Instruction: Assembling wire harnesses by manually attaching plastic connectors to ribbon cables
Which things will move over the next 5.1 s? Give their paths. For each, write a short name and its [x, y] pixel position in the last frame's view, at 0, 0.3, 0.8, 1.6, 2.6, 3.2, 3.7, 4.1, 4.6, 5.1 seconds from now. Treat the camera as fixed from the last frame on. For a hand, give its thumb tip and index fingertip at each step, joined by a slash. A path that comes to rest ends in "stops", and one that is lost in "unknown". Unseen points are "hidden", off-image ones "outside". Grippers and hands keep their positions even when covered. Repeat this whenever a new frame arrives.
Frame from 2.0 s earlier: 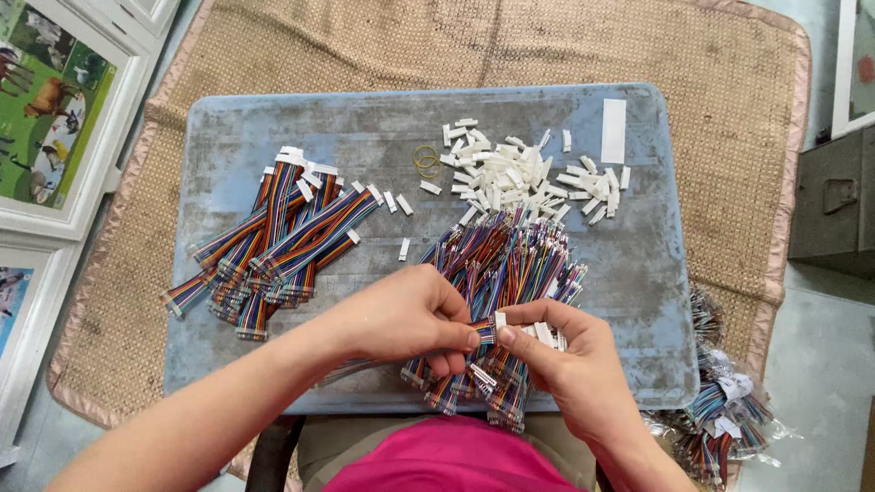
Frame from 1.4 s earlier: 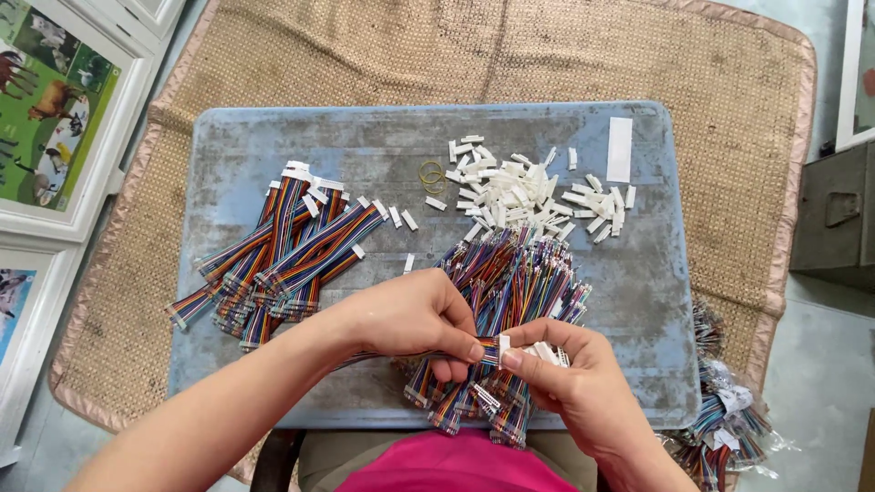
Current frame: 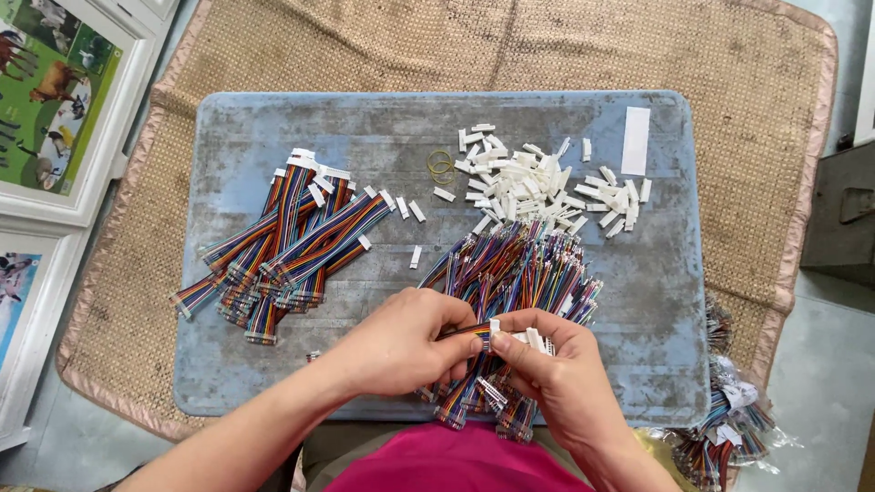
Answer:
rainbow ribbon cable: [407, 348] [408, 358] [411, 362] [286, 319] [313, 320] stops
rainbow ribbon cable: hidden hidden hidden hidden [477, 279] [488, 272] [446, 287] [449, 289] [459, 287] [449, 282]
handful of white plastic connectors: [535, 342] [535, 343] [540, 348] [570, 324] [526, 365] [521, 364] [530, 367] [523, 374] [523, 374] [528, 379]
left hand: [479, 342]/[462, 364] [484, 350]/[467, 370] [472, 343]/[461, 358] [398, 303]/[379, 289] [480, 362]/[508, 336] [495, 335]/[518, 324] [490, 348]/[507, 332] [465, 287]/[483, 297] [473, 313]/[497, 310] [456, 286]/[479, 282]
right hand: [493, 339]/[500, 334] [493, 343]/[498, 339] [496, 348]/[494, 348] [568, 271]/[539, 300] [476, 355]/[466, 368] [481, 349]/[481, 367] [481, 357]/[469, 358] [474, 369]/[471, 385] [476, 364]/[473, 380] [477, 370]/[485, 397]

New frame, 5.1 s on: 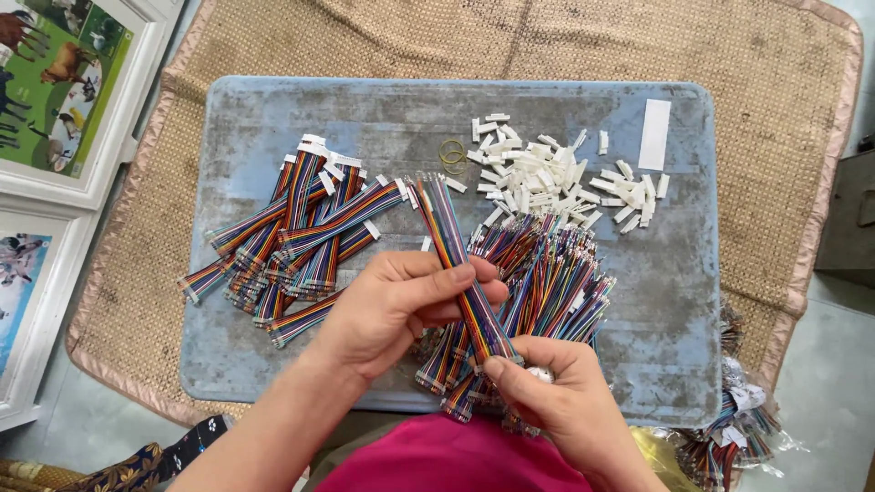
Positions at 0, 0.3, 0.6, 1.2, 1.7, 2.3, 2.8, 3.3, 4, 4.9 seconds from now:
rainbow ribbon cable: [461, 273] [462, 286] [454, 295] [473, 378] [464, 391] [456, 383] [456, 384] [465, 392] [467, 357] [468, 357]
handful of white plastic connectors: [539, 374] [534, 379] [531, 392] [572, 332] [562, 335] hidden hidden hidden hidden hidden
left hand: [469, 277]/[492, 274] [452, 240]/[477, 236] [429, 230]/[452, 229] [520, 347]/[508, 375] [513, 359]/[516, 377] [504, 355]/[500, 377] [502, 362]/[504, 381] [515, 373]/[517, 387] [503, 338]/[505, 357] [496, 347]/[501, 369]
right hand: [487, 363]/[494, 391] [483, 371]/[483, 394] [478, 387]/[497, 420] [509, 320]/[505, 310] [506, 324]/[501, 332] [525, 313]/[511, 355] [517, 337]/[502, 362] [528, 330]/[492, 323] [529, 312]/[491, 310] [512, 322]/[485, 319]

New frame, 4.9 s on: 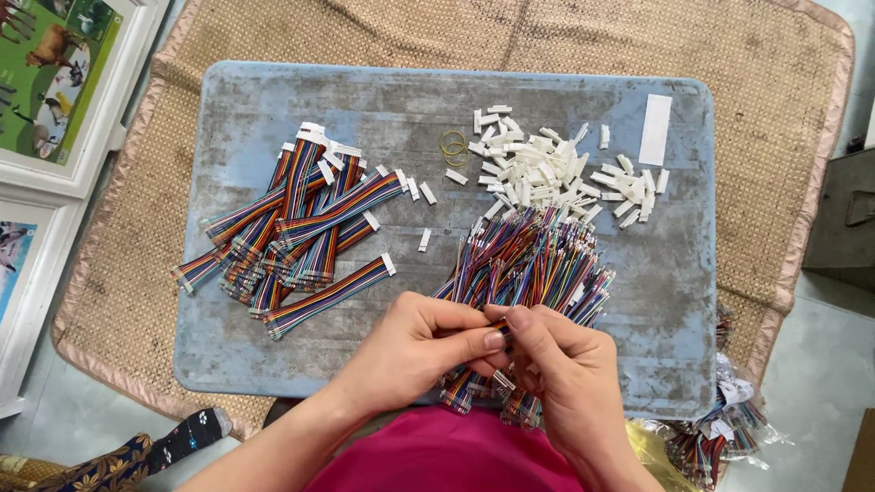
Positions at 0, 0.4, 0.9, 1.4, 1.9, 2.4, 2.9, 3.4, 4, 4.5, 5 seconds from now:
rainbow ribbon cable: [472, 348] [475, 350] [475, 354] [477, 346] [463, 363] [458, 348] [456, 364] [425, 374] [428, 368] [427, 363] [431, 361]
handful of white plastic connectors: hidden hidden hidden [529, 375] [531, 365] [539, 366] [548, 358] [556, 358] [552, 361] [563, 364] [560, 359]
white plastic connector: hidden hidden hidden hidden [507, 334] [502, 329] [507, 352] [516, 358] stops
left hand: [502, 339]/[505, 361] [502, 341]/[508, 363] [504, 352]/[510, 371] [501, 342]/[509, 357] [493, 368]/[502, 377] [485, 347]/[495, 358] [498, 371]/[496, 388] [494, 377]/[486, 394] [492, 374]/[483, 387] stops
right hand: [516, 314]/[489, 310] [524, 316]/[488, 314] [522, 326]/[492, 324] [542, 315]/[500, 354] [521, 318]/[502, 322] [513, 334]/[522, 345] [513, 371]/[502, 351] [522, 370]/[507, 352] [520, 372]/[505, 350] [520, 374]/[513, 353] [521, 366]/[512, 349]

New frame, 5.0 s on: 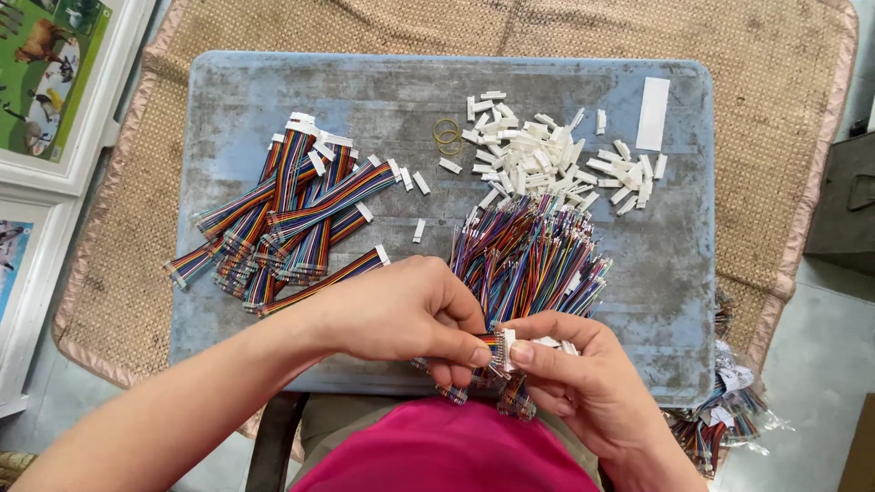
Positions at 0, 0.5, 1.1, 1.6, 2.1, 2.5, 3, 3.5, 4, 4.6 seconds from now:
rainbow ribbon cable: [424, 351] [418, 352] [421, 345] [424, 358] [420, 344] [410, 339] [426, 348] [417, 362] [330, 258] [327, 268]
handful of white plastic connectors: [555, 347] [553, 344] [546, 344] [547, 353] [544, 346] [537, 340] [546, 339] [538, 344] hidden hidden
white plastic connector: [509, 347] [509, 339] [500, 334] [501, 345] [499, 338] [494, 327] [502, 333] [491, 343] [384, 233] [388, 232]
left hand: [489, 360]/[471, 374] [492, 356]/[477, 368] [487, 351]/[473, 362] [482, 355]/[474, 381] [478, 350]/[463, 371] [477, 338]/[454, 357] [461, 323]/[457, 333] [457, 334]/[464, 340] [381, 248]/[376, 228] [451, 313]/[468, 325]
right hand: [516, 355]/[507, 338] [513, 350]/[506, 336] [499, 344]/[504, 333] [500, 354]/[503, 342] [499, 343]/[507, 336] [494, 334]/[495, 332] [506, 340]/[501, 331] [495, 347]/[488, 340] [549, 288]/[523, 287] [486, 363]/[493, 392]

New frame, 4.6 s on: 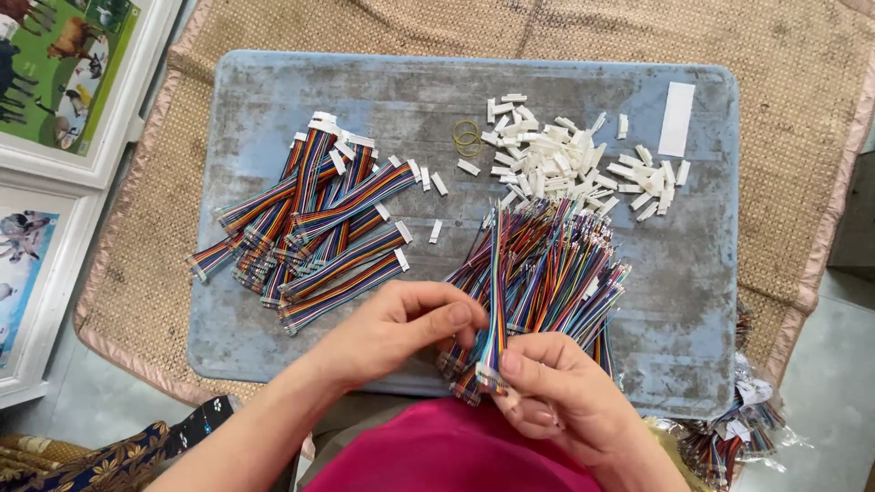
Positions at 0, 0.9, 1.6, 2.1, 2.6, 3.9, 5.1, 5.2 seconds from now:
rainbow ribbon cable: [495, 301] [520, 282] [525, 263] [507, 272] [499, 280] [489, 365] [473, 354] [472, 361]
handful of white plastic connectors: hidden [566, 364] [570, 365] [568, 371] [562, 383] hidden [574, 351] [568, 361]
left hand: [467, 314]/[484, 326] [537, 309]/[549, 293] [531, 313]/[548, 310] [522, 266]/[537, 270] [509, 239]/[523, 246] [544, 337]/[537, 357] [524, 339]/[529, 349] [523, 344]/[526, 356]
right hand: [502, 365]/[507, 394] [516, 354]/[517, 379] [518, 357]/[521, 381] [518, 364]/[517, 385] [511, 377]/[505, 396] [555, 309]/[530, 307] [546, 319]/[538, 295] [534, 315]/[526, 287]

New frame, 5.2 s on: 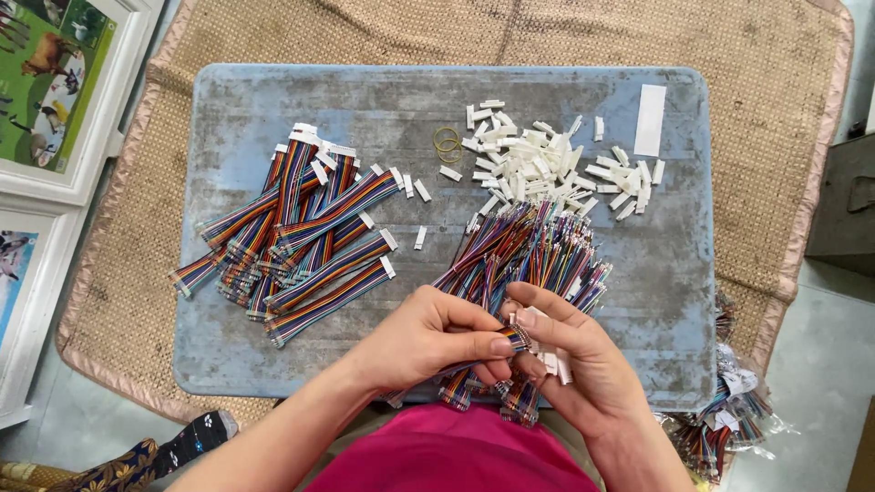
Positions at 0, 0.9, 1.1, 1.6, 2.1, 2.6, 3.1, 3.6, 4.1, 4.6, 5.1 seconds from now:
rainbow ribbon cable: [458, 366] [440, 355] [431, 357] [436, 359] [424, 360] [419, 358] [416, 355] [415, 355] [420, 349] [424, 339] [430, 327]
handful of white plastic connectors: [554, 362] hidden hidden hidden hidden hidden hidden [560, 355] [560, 356] [552, 344] hidden
white plastic connector: [526, 316] [518, 334] [511, 334] [507, 331] [518, 346] [517, 347] [516, 345] [511, 337] [513, 339] [509, 327] [520, 317]
left hand: [507, 347]/[511, 359] [496, 344]/[501, 354] [495, 354]/[494, 367] [499, 352]/[505, 360] [494, 364]/[490, 376] [496, 362]/[485, 375] [494, 361]/[482, 375] [492, 352]/[473, 370] [487, 348]/[471, 379] [493, 333]/[459, 354] [500, 360]/[513, 330]
right hand: [519, 318]/[510, 290] [524, 351]/[509, 329] [525, 355]/[505, 334] [513, 346]/[502, 337] [525, 358]/[506, 342] [523, 359]/[505, 341] [525, 357]/[507, 348] [512, 351]/[515, 343] [515, 355]/[518, 340] [508, 337]/[513, 334] [526, 322]/[520, 311]

